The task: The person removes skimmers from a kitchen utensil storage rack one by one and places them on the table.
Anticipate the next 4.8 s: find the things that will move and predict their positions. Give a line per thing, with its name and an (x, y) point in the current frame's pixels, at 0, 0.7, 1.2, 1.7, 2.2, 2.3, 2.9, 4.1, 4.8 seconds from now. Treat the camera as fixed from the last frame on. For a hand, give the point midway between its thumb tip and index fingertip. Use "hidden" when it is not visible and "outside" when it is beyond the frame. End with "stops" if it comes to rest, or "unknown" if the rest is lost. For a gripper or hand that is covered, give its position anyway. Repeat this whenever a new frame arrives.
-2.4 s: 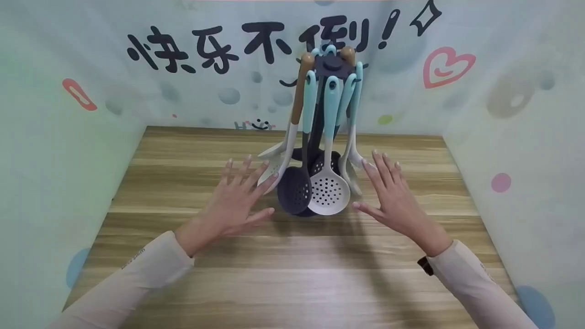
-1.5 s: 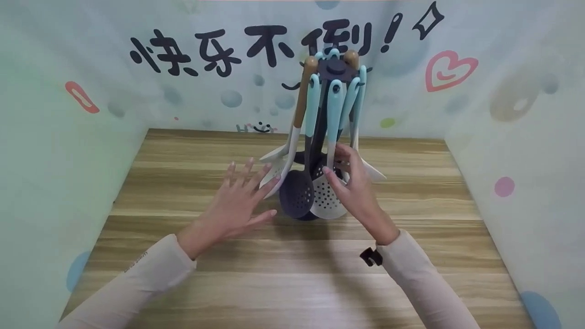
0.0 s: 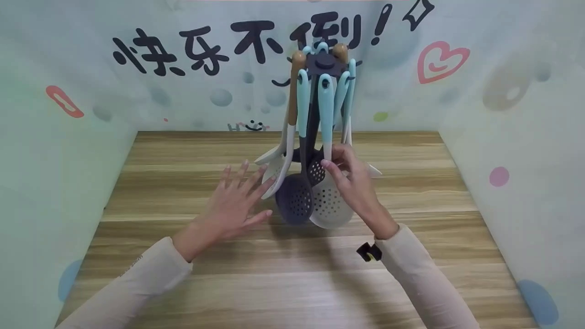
round white skimmer with light blue handle: (327, 160) (329, 160) (329, 160) (333, 159) (335, 161) (334, 161) (335, 164) (380, 157) (388, 167)
right hand: (323, 151) (325, 151) (326, 152) (329, 154) (330, 157) (331, 158) (332, 161) (377, 153) (385, 159)

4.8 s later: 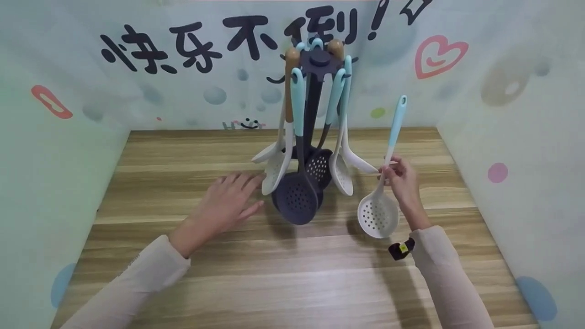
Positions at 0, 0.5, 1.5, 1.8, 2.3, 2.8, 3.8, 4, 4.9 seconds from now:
round white skimmer with light blue handle: (386, 166) (377, 170) (351, 200) (351, 200) (346, 179) stops
dark skimmer with light blue handle: (300, 155) (300, 155) (300, 155) (300, 155) (300, 155) (300, 155) (301, 143) (300, 143) (287, 146)
left hand: (263, 182) (263, 181) (261, 180) (263, 177) (270, 169) (276, 158) (297, 128) (299, 125) (292, 129)
right hand: (383, 157) (375, 159) (348, 176) (360, 173) (380, 138) (319, 135) (309, 109) (308, 111) (304, 116)

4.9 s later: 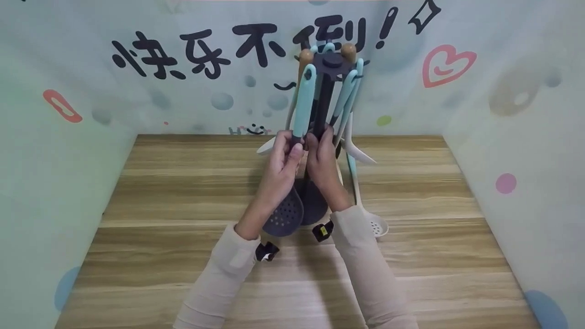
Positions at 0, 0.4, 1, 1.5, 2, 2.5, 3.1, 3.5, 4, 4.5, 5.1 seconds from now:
dark skimmer with light blue handle: (295, 154) (293, 154) (245, 157) (244, 173) (253, 181) (259, 182) (261, 187) (262, 188) (262, 188) (272, 217) (272, 217)
white skimmer with wooden handle: (301, 69) (301, 69) (301, 69) (301, 69) (301, 69) (301, 69) (301, 69) (301, 69) (301, 69) (301, 69) (303, 129)
left hand: (300, 137) (297, 137) (248, 134) (246, 148) (254, 158) (261, 164) (263, 169) (262, 170) (260, 170) (251, 136) (299, 112)

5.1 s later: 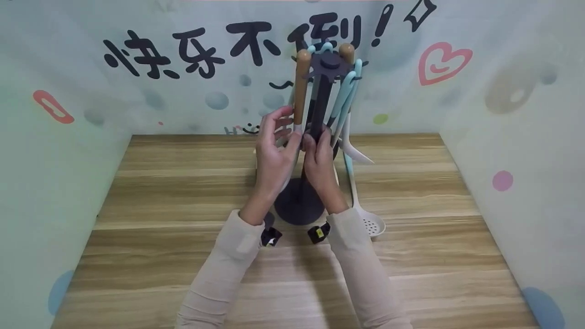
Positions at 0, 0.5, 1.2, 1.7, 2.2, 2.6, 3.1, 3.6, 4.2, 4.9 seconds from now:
white skimmer with wooden handle: (298, 129) (297, 128) (291, 129) (291, 129) (283, 131) (267, 136) (243, 140) (223, 148) (213, 161) (214, 169)
left hand: (294, 112) (300, 112) (296, 116) (296, 116) (286, 112) (269, 114) (245, 116) (224, 123) (212, 135) (212, 146)

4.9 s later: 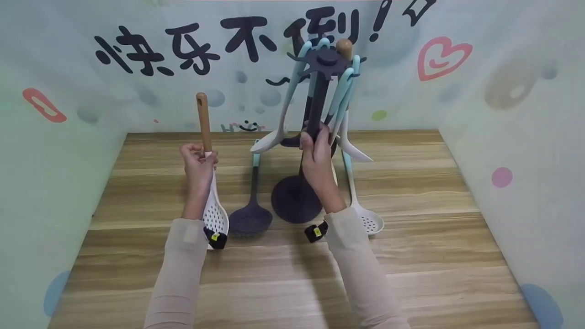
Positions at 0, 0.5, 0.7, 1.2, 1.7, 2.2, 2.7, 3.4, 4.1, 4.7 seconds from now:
white skimmer with wooden handle: (210, 168) (218, 173) (218, 177) (218, 188) (221, 192) (222, 184) stops
oval cream skimmer with light blue handle: (282, 120) (282, 120) (282, 120) (282, 120) (282, 120) (282, 120) (282, 120) (282, 120) (278, 126) (269, 189)
left hand: (207, 144) (220, 153) (222, 156) (227, 173) (227, 171) (234, 134) (283, 71) (311, 66) (312, 76) (340, 76)

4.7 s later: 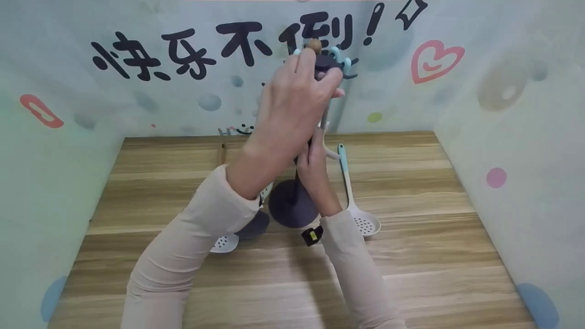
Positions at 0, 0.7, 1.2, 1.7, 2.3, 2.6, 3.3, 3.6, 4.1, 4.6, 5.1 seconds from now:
oval cream skimmer with light blue handle: (265, 192) (273, 199) (276, 161) (279, 142) (279, 142) (279, 142) (276, 143) (275, 144) (259, 143) (234, 145) (202, 150)
dark rotating utensil rack: (308, 141) (303, 164) (308, 134) stops
left hand: (333, 79) (337, 80) (288, 61) (283, 113) (282, 127) (283, 127) (280, 125) (279, 126) (263, 124) (237, 126) (204, 129)

